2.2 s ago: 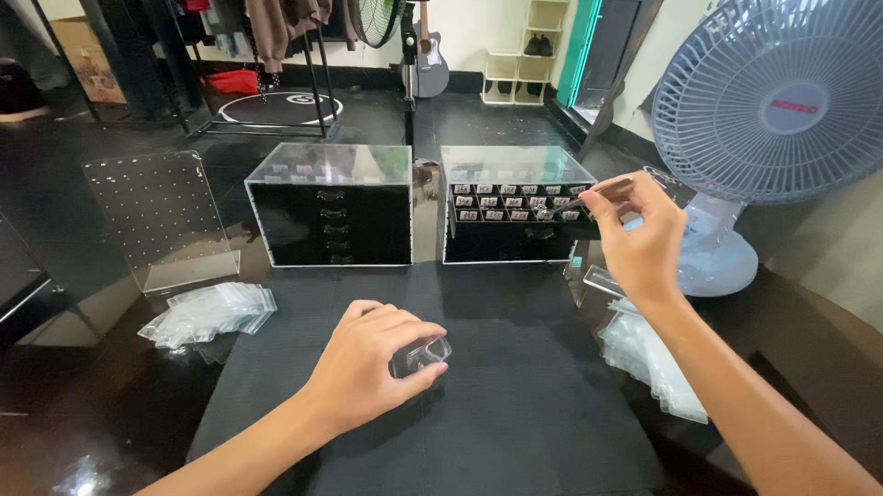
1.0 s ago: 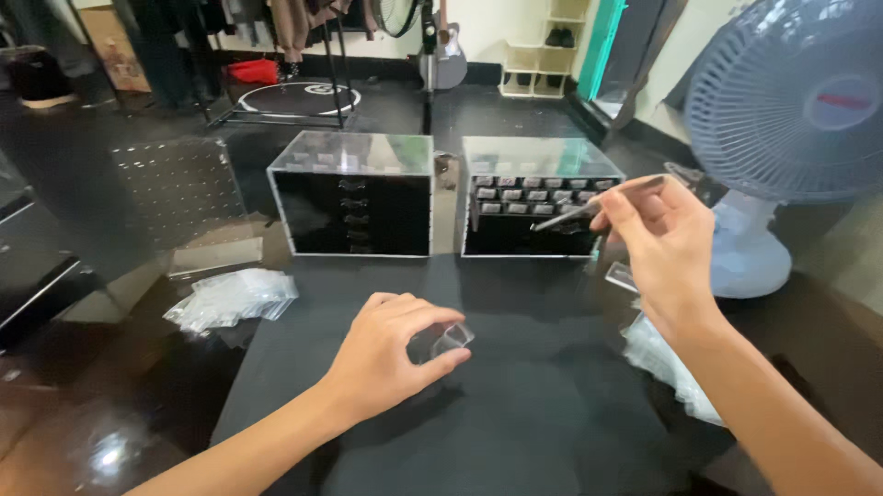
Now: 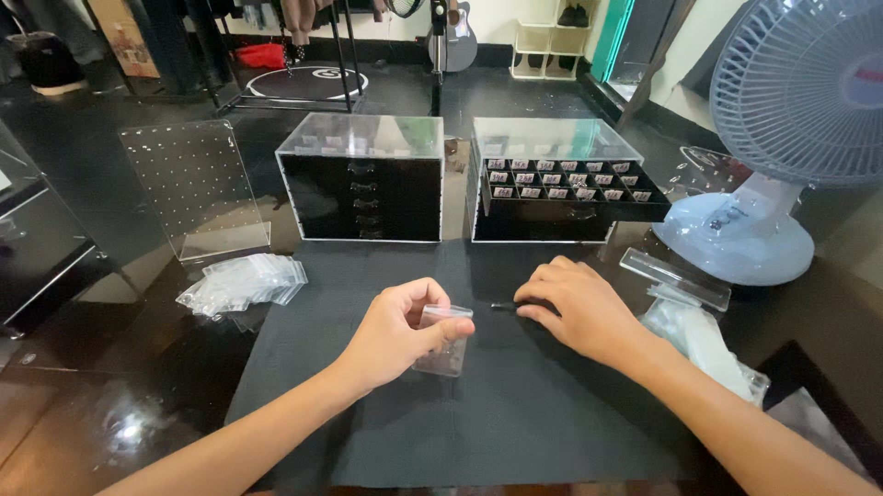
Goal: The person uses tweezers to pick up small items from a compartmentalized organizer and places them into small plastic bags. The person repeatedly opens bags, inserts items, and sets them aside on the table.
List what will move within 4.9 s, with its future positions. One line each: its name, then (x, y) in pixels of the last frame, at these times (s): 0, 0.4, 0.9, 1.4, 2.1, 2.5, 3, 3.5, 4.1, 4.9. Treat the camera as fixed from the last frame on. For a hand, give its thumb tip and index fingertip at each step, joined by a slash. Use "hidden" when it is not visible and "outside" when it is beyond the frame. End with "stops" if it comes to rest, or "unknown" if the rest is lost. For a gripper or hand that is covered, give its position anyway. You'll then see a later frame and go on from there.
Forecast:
small clear zip bag: (443, 340) (455, 342) (472, 340) (481, 337) (480, 338) (481, 335) (481, 329) (478, 325) (263, 243) hidden
left hand: (473, 330)/(445, 330) (489, 353)/(463, 343) (477, 335)/(471, 355) (475, 329)/(478, 355) (480, 341)/(482, 350) (470, 333)/(468, 351) (469, 330)/(469, 346) (461, 311)/(472, 318) (254, 222)/(269, 226) (407, 297)/(412, 297)
right hand: (521, 311)/(520, 304) (484, 333)/(474, 333) (491, 329)/(491, 340) (495, 331)/(497, 340) (495, 339)/(498, 347) (497, 331)/(492, 334) (498, 328)/(490, 325) (504, 319)/(493, 317) (656, 323)/(690, 328) (685, 291)/(677, 308)

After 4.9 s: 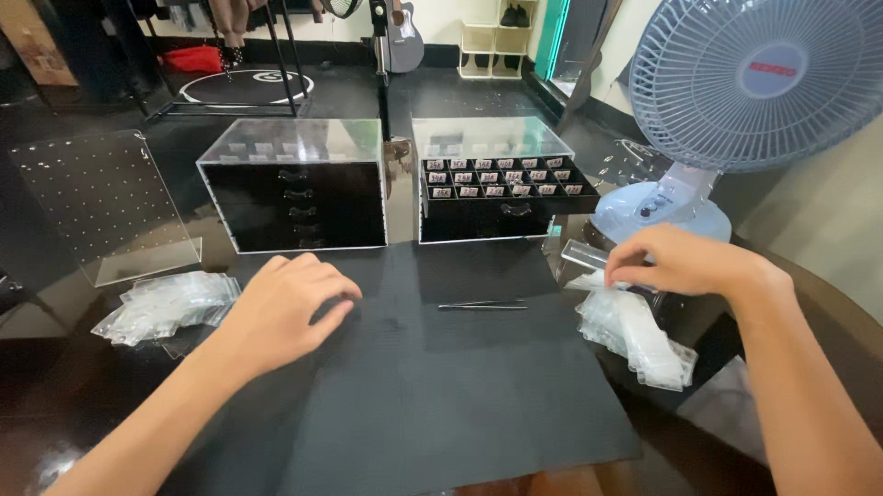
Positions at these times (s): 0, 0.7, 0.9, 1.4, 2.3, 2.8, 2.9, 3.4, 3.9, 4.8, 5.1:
small clear zip bag: hidden (581, 278) (581, 278) (587, 279) (608, 275) (476, 340) (451, 340) (444, 359) (443, 360) (393, 312) (387, 315)
left hand: (348, 306)/(354, 304) (358, 324)/(362, 320) (356, 323)/(358, 323) (356, 326)/(360, 323) (356, 329)/(362, 321) (405, 316)/(419, 320) (420, 329)/(435, 322) (428, 355)/(425, 347) (422, 357)/(432, 370) (401, 329)/(396, 293) (398, 326)/(402, 293)
right hand: (616, 277)/(611, 293) (599, 283)/(579, 271) (597, 288)/(594, 268) (606, 284)/(617, 267) (609, 251)/(604, 249) (475, 316)/(475, 319) (457, 334)/(447, 327) (444, 346)/(446, 358) (437, 354)/(443, 364) (478, 305)/(474, 302) (481, 311)/(478, 307)

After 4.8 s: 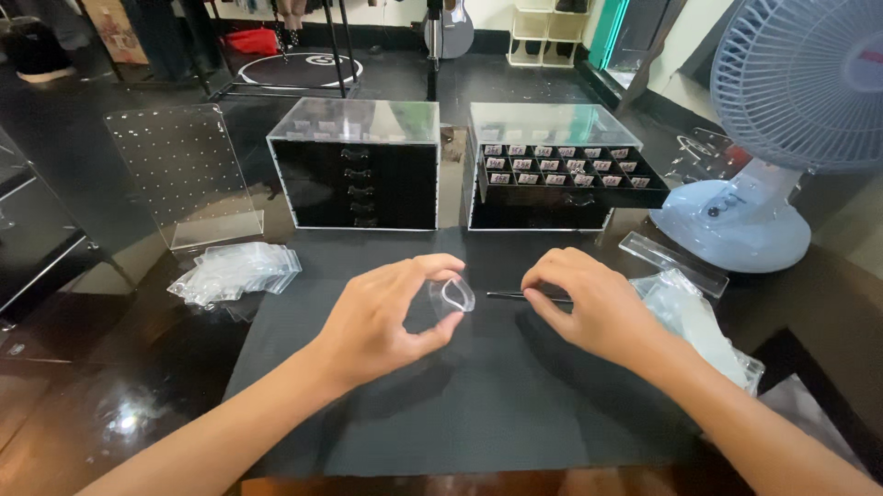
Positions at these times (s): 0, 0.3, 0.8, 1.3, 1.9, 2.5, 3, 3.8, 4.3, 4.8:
metal tweezers: (527, 296) (525, 295) (545, 267) (509, 320) (523, 307) (544, 305) (630, 187) (654, 154) (644, 159) (641, 157)
small clear zip bag: (450, 295) (443, 297) (451, 298) (464, 315) (460, 317) (476, 335) (461, 311) (466, 315) (468, 320) (468, 322)
left hand: (455, 313)/(454, 276) (453, 310)/(460, 277) (464, 316)/(466, 267) (471, 328)/(485, 291) (475, 331)/(471, 306) (488, 363)/(478, 313) (472, 334)/(476, 290) (477, 340)/(481, 290) (479, 347)/(484, 294) (478, 349)/(483, 298)
right hand: (531, 295)/(527, 292) (532, 302)/(528, 297) (538, 276)/(536, 263) (496, 331)/(485, 323) (505, 320)/(498, 308) (502, 320)/(502, 313) (614, 196)/(628, 182) (647, 152)/(663, 153) (634, 161)/(647, 162) (637, 159)/(649, 162)

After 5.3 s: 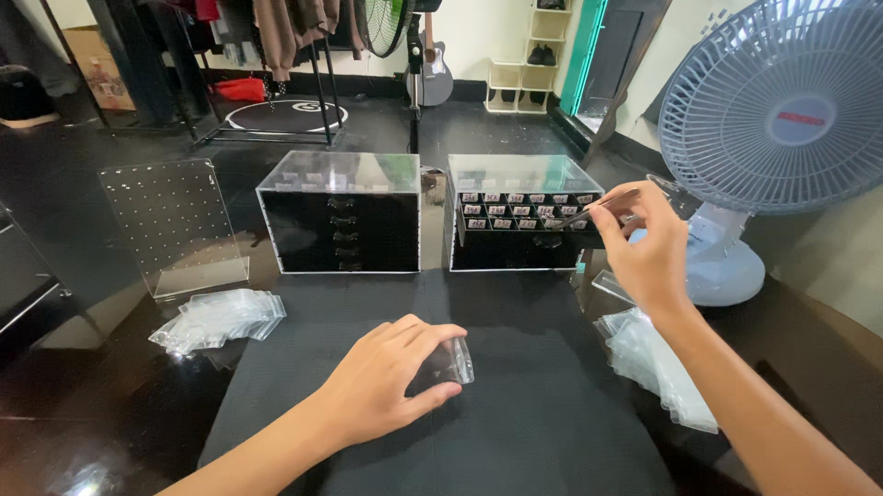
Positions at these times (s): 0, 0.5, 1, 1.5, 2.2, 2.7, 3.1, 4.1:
metal tweezers: (593, 207) (596, 207) (505, 300) (529, 290) hidden hidden hidden hidden
small clear zip bag: (447, 362) (445, 364) (434, 349) (431, 343) (448, 361) (452, 361) (463, 350) (452, 389)
left hand: (457, 389)/(461, 339) (456, 390)/(460, 340) (456, 372)/(452, 321) (454, 370)/(440, 330) (471, 385)/(444, 367) (460, 364)/(458, 369) (451, 348)/(464, 353) (449, 357)/(440, 373)
right hand: (595, 208)/(606, 209) (600, 204)/(611, 208) (506, 297)/(517, 295) (525, 294)/(512, 300) (474, 359)/(478, 364) (473, 369)/(475, 372) (478, 350)/(479, 356) (464, 366)/(480, 377)

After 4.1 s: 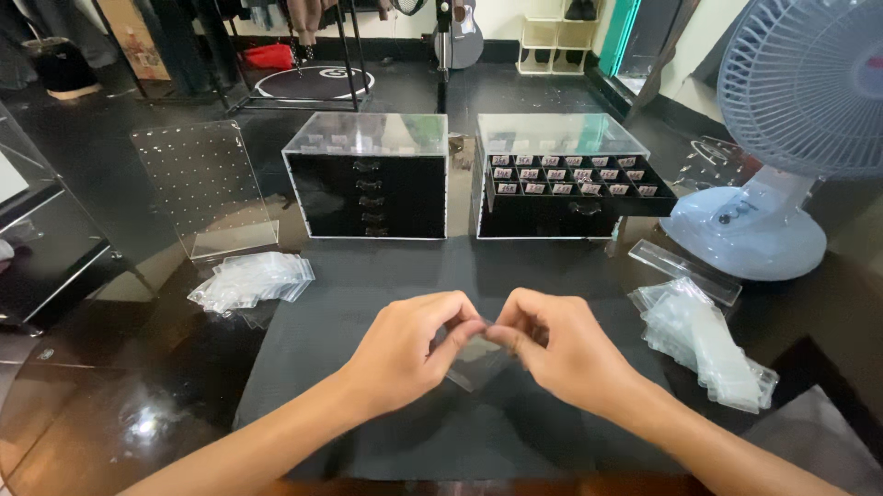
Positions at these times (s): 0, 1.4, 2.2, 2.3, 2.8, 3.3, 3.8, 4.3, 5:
small clear zip bag: (479, 357) (257, 341) stops
small clear zip bag: hidden hidden (734, 323) (721, 324) (731, 295) (723, 271) (718, 284) (706, 296) (506, 332)
left hand: (476, 324)/(466, 340) (333, 301)/(335, 289) (398, 337)/(395, 346) (400, 340)/(396, 346) (399, 343)/(398, 342) (399, 348)/(400, 341) (400, 347)/(398, 343) (401, 345)/(400, 342) (501, 358)/(503, 343)
right hand: (490, 335)/(507, 346) (707, 328)/(726, 318) (734, 297)/(746, 304) (723, 302)/(738, 308) (749, 268)/(755, 278) (746, 245)/(750, 251) (738, 290)/(738, 291) (701, 287)/(693, 294) (520, 316)/(513, 305)

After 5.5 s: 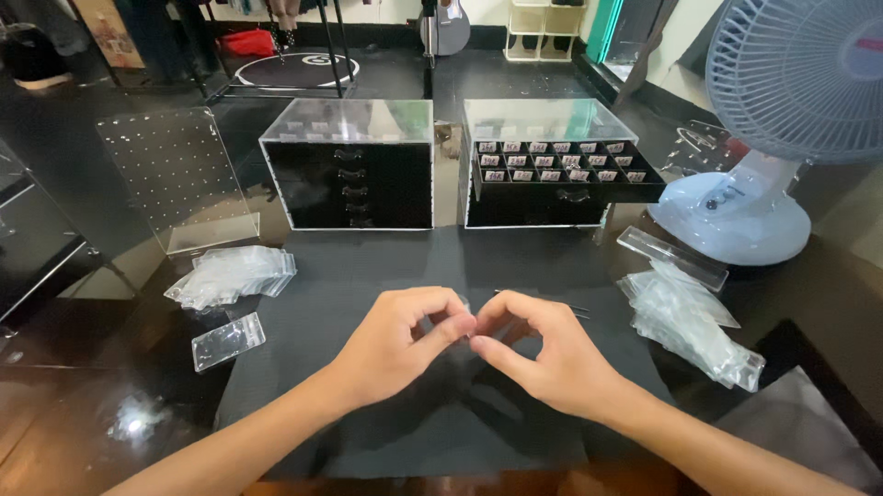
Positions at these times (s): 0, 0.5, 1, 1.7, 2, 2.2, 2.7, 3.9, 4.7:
metal tweezers: (545, 302) (545, 302) (545, 302) (534, 302) (604, 191) (666, 131) (626, 165) stops
small clear zip bag: (469, 325) (479, 343) (461, 344) (430, 309) (434, 310) (437, 312) (439, 316) stops
left hand: (471, 319)/(460, 342) (471, 341)/(452, 355) (497, 368)/(486, 316) (458, 323)/(453, 284) (465, 330)/(461, 291) (467, 329)/(464, 297) (470, 338)/(466, 303) stops
right hand: (473, 342)/(478, 341) (491, 348)/(501, 356) (482, 337)/(492, 349) (538, 307)/(545, 305) (587, 210)/(581, 201) (653, 124)/(659, 129) (621, 160)/(627, 164) (623, 161)/(638, 164) (625, 161)/(638, 164)

